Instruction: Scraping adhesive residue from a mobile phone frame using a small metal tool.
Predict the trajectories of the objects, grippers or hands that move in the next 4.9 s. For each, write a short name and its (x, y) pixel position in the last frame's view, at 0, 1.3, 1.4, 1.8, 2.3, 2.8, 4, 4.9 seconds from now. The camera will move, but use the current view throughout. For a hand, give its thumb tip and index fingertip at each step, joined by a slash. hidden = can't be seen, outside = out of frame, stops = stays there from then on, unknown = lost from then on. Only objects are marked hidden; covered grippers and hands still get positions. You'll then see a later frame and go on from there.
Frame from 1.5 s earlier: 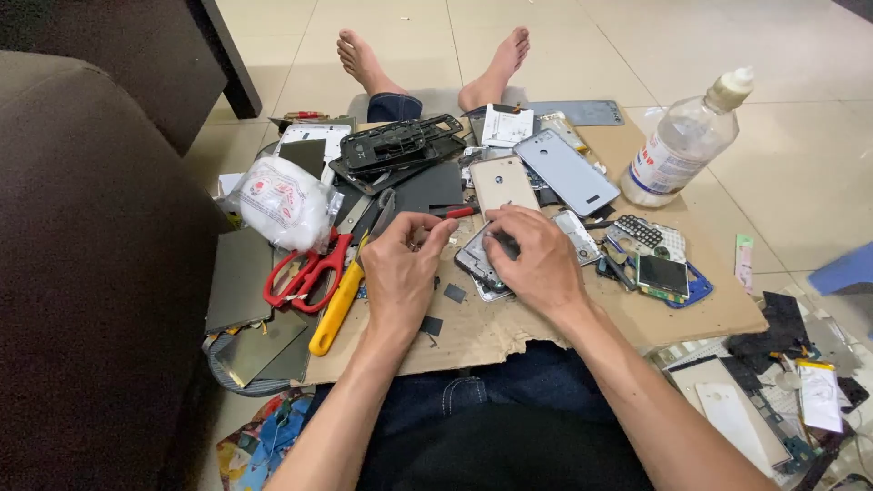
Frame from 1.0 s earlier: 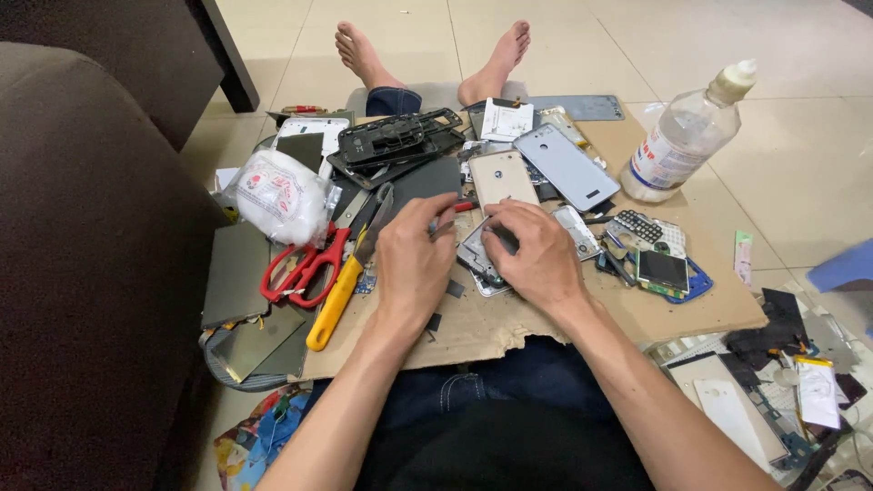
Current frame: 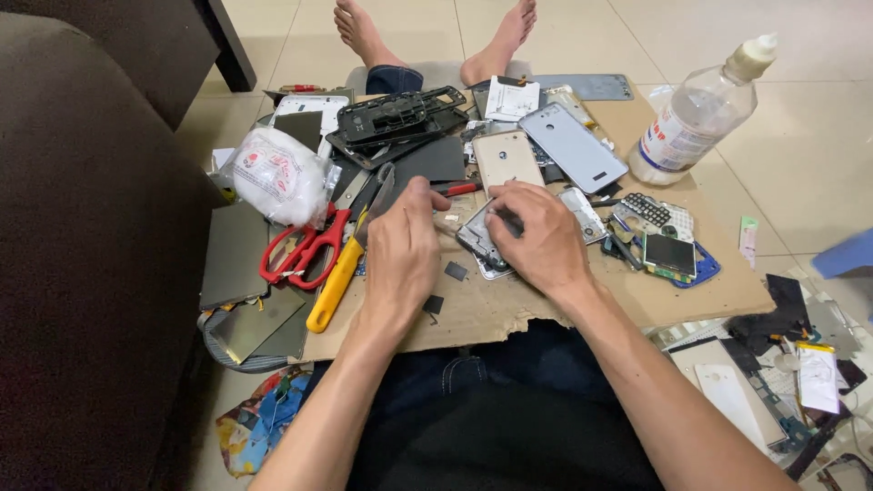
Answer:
left hand: (409, 180)/(448, 208) (470, 246)/(464, 240) (470, 244)/(464, 239) (461, 233)/(458, 234) (469, 241)/(460, 235) stops

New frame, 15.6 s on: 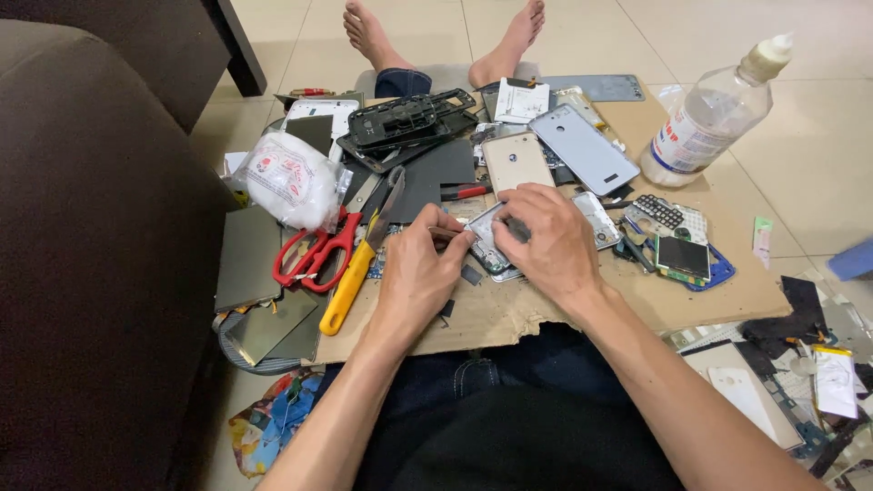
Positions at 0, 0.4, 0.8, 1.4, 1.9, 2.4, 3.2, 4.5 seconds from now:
small thin metal scraping tool: (445, 232) (445, 230) (452, 234) (439, 228) (445, 227) (439, 217) (434, 203) (439, 204)
left hand: (471, 237)/(461, 233) (473, 237)/(462, 232) (478, 240)/(466, 235) (463, 232)/(452, 226) (468, 239)/(461, 229) (460, 227)/(451, 220) (448, 222)/(449, 216) (456, 223)/(458, 215)

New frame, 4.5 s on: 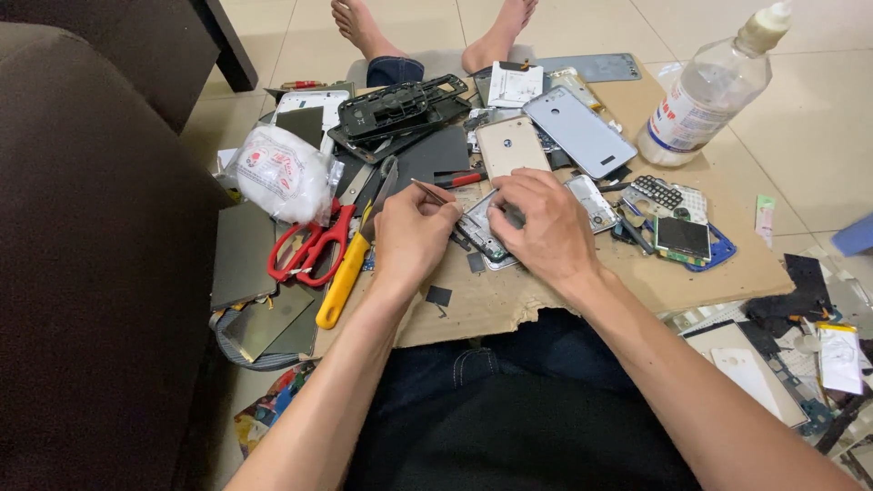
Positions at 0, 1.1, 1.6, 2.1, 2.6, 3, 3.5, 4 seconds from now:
left hand: (450, 210)/(452, 202) (453, 211)/(453, 205) (458, 215)/(458, 206) (463, 216)/(459, 213) (455, 210)/(457, 207) (469, 213)/(470, 213) (461, 215)/(462, 209) (463, 218)/(468, 212)

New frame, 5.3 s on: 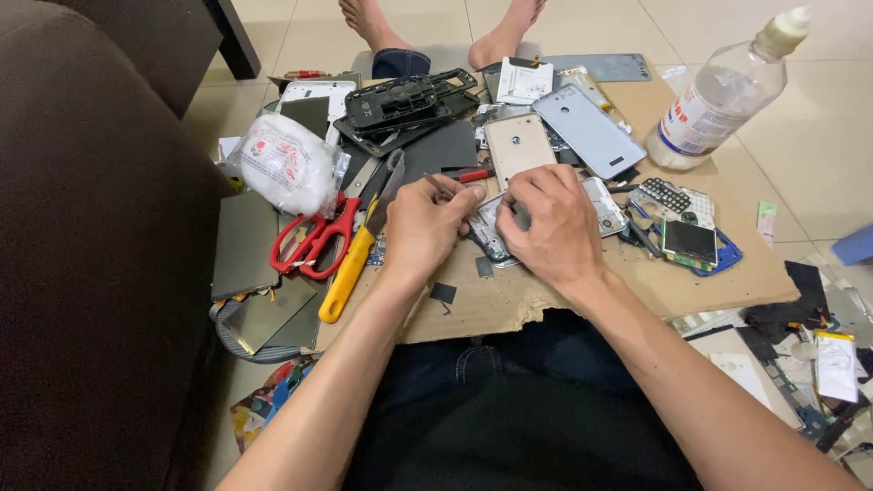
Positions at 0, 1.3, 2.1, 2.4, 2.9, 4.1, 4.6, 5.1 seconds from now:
silver phone frame: (495, 225) (499, 224) (501, 226) (502, 225) (501, 223) (498, 217) (503, 209) (496, 214)
small thin metal scraping tool: (438, 187) (443, 190) (440, 191) (452, 212) (459, 224) (446, 210) (461, 212) (448, 204)
left hand: (476, 194)/(471, 201) (468, 196)/(470, 207) (469, 196)/(471, 203) (475, 222)/(473, 213) (476, 232)/(482, 223) (478, 214)/(470, 200) (485, 219)/(478, 206) (479, 210)/(471, 202)

